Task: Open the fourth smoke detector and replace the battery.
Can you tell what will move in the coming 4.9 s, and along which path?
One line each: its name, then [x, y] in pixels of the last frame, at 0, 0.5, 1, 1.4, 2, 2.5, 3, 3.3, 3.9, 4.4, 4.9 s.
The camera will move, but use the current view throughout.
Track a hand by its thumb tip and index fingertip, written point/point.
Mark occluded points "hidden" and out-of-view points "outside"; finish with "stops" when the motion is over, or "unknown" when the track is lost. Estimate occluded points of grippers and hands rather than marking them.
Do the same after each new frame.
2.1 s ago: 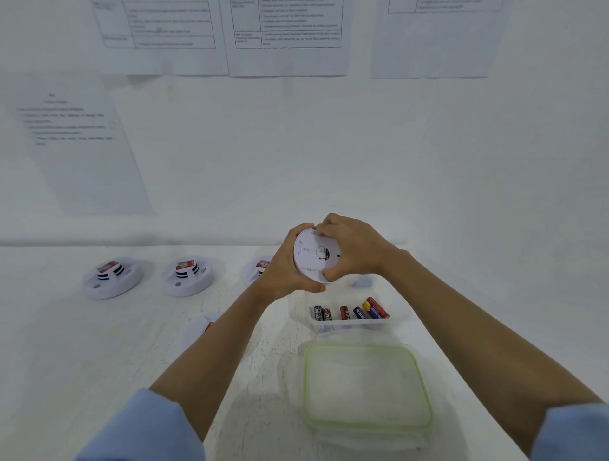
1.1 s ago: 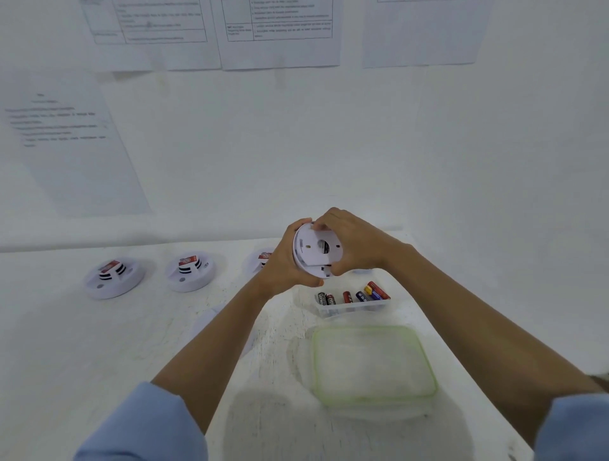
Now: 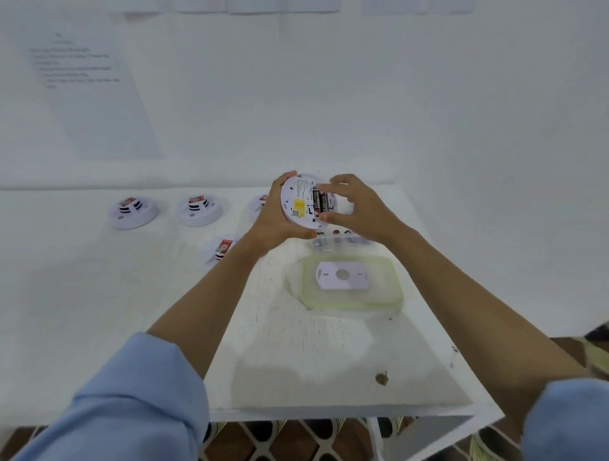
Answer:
round white smoke detector: [306, 201] [301, 184] [306, 179] [312, 183] [305, 186] [312, 184] [306, 178] [305, 176] [305, 178] [305, 172] [305, 171]
black AA battery: [317, 201] [311, 182] [315, 179] [324, 189] [328, 229] stops
black AA battery: [324, 202] [317, 182] [325, 185] [331, 187] [317, 187] [323, 186] [342, 217] [339, 232] stops
blue and yellow AA battery: hidden hidden hidden hidden hidden hidden hidden hidden hidden [338, 157] [314, 167]
left hand: [318, 238]/[299, 181] [307, 216]/[299, 165] [316, 208]/[302, 162] [317, 215]/[308, 165] [310, 217]/[300, 167] [317, 215]/[306, 167] [313, 209]/[298, 162] [311, 206]/[296, 160] [311, 206]/[295, 162] [316, 199]/[298, 156] [314, 200]/[297, 156]
right hand: [320, 214]/[317, 186] [314, 194]/[310, 176] [318, 185]/[318, 182] [321, 202]/[318, 182] [320, 196]/[321, 180] [318, 183]/[329, 176] [333, 211]/[336, 203] [345, 186]/[341, 186] [341, 200]/[339, 207] [342, 145]/[337, 142] [317, 168]/[312, 159]

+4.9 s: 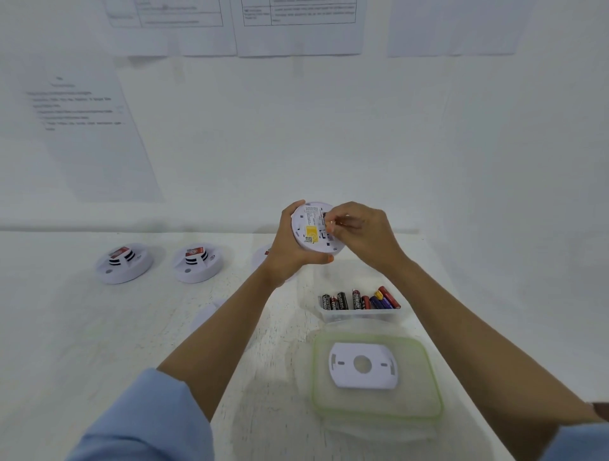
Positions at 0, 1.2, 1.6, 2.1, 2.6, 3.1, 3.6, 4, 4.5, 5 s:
round white smoke detector: [318, 228] [326, 229] [314, 226] [318, 224] [319, 225] [320, 225] [323, 226] [320, 224] [320, 227] [310, 270]
blue and yellow AA battery: [329, 226] [335, 227] [324, 225] [325, 222] [327, 224] [327, 224] [332, 226] [329, 223] [328, 224] [320, 269]
blue and yellow AA battery: [376, 254] [376, 254] [376, 254] [372, 240] [367, 226] [341, 212] [342, 203] [336, 222] [337, 226] [329, 271]
left hand: [328, 265]/[309, 210] [339, 266]/[318, 210] [323, 263]/[306, 209] [326, 261]/[307, 207] [328, 262]/[308, 207] [329, 261]/[309, 204] [333, 265]/[313, 205] [331, 262]/[311, 205] [331, 266]/[311, 209] [321, 316]/[296, 246]
right hand: [332, 227]/[326, 217] [336, 237]/[333, 218] [365, 217]/[353, 210] [378, 247]/[381, 244] [364, 219]/[364, 216] [339, 214]/[339, 212] [328, 213]/[341, 199] [338, 215]/[334, 200] [341, 221]/[333, 210] [350, 278]/[348, 251]

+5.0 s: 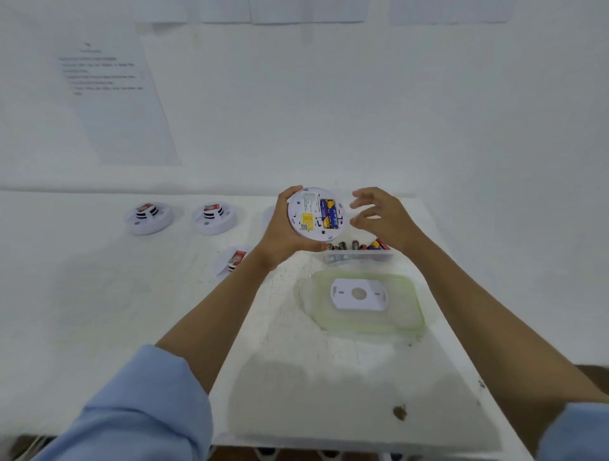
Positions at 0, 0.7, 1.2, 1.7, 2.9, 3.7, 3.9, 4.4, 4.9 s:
round white smoke detector: [316, 215] [310, 245] [317, 209] [325, 191] [319, 186] [303, 187] [273, 196] [173, 235] [152, 253]
white mounting plate: [359, 294] [352, 292] [378, 230] [330, 191] [323, 185] hidden hidden hidden hidden
blue and yellow AA battery: [324, 214] [319, 244] [326, 209] hidden hidden hidden hidden hidden hidden
blue and yellow AA battery: [332, 214] [325, 248] [332, 208] hidden hidden hidden hidden hidden hidden
left hand: [325, 252]/[304, 196] [316, 286]/[299, 220] [325, 248]/[311, 189] [332, 225]/[323, 173] [322, 220]/[318, 172] [316, 214]/[293, 154] [275, 199]/[262, 163] [167, 245]/[165, 213] [143, 264]/[145, 230]
right hand: [350, 221]/[349, 198] [354, 310]/[347, 274] [374, 246]/[368, 219] [327, 207]/[319, 175] [317, 197]/[313, 167] [312, 185]/[307, 157] [289, 196]/[286, 175] [161, 247]/[189, 215] [141, 269]/[172, 235]

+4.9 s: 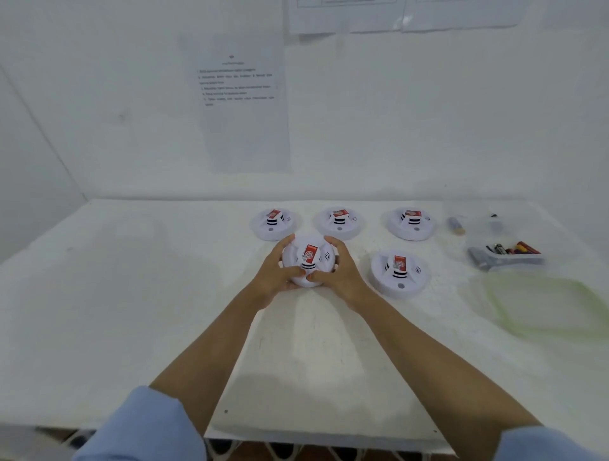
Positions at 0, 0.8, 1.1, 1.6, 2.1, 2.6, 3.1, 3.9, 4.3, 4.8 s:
right hand: [305, 275]/[322, 241] [306, 275]/[319, 239] [306, 274]/[319, 238] [320, 267]/[316, 241] stops

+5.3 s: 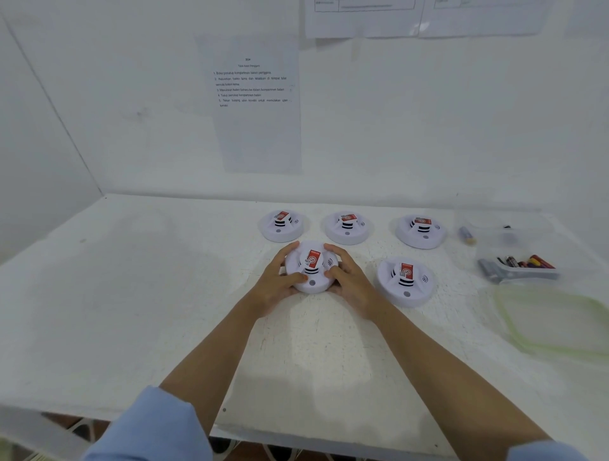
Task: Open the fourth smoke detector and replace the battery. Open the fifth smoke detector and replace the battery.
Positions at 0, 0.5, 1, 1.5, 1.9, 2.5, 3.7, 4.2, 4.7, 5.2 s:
round white smoke detector: [283, 225] [283, 225] [283, 225] [283, 225] [283, 225] [282, 223] [431, 183] [508, 190] [513, 207] [509, 207]
white mounting plate: hidden hidden hidden hidden hidden hidden hidden [509, 191] [507, 206] [506, 207]
left hand: [307, 275]/[301, 244] [307, 274]/[301, 244] [306, 274]/[296, 241] [308, 275]/[297, 249] [294, 257]/[288, 236] [277, 245]/[268, 209] [438, 215]/[423, 153] [529, 224]/[504, 170] [522, 242]/[502, 184] [516, 240]/[506, 188]
right hand: [323, 269]/[321, 247] [324, 268]/[321, 246] [321, 271]/[320, 246] [319, 270]/[320, 253] [311, 251]/[320, 229] [281, 243]/[299, 209] [435, 206]/[428, 165] [521, 193]/[501, 193] [522, 212]/[521, 196] [511, 224]/[503, 183]

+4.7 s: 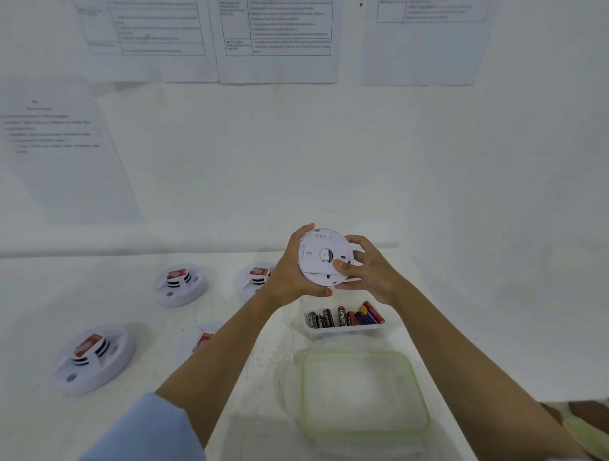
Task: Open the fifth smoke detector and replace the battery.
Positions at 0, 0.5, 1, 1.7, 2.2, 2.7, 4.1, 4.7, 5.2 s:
round white smoke detector: [325, 257] [319, 258] [317, 262] [302, 267] [293, 294] [317, 261] [317, 254] [307, 255] [311, 258]
white mounting plate: [326, 255] [323, 256] [322, 263] [351, 297] [349, 379] stops
black AA battery: hidden hidden hidden [312, 266] [304, 289] [328, 261] [329, 262] [336, 314] [336, 314]
black AA battery: hidden hidden hidden [320, 266] [314, 289] [338, 261] [335, 256] [323, 254] [326, 258]
left hand: [331, 296]/[316, 232] [327, 294]/[317, 236] [324, 297]/[315, 239] [312, 311]/[293, 245] [305, 342]/[284, 266] [324, 307]/[308, 237] [326, 295]/[309, 235] [312, 293]/[297, 236] [319, 295]/[301, 238]
right hand: [331, 263]/[337, 243] [320, 277]/[315, 232] [324, 287]/[313, 246] [357, 327]/[345, 282] [348, 381]/[340, 349] [332, 279]/[324, 244] [330, 281]/[328, 250] [318, 251]/[321, 239] [320, 255]/[331, 245]

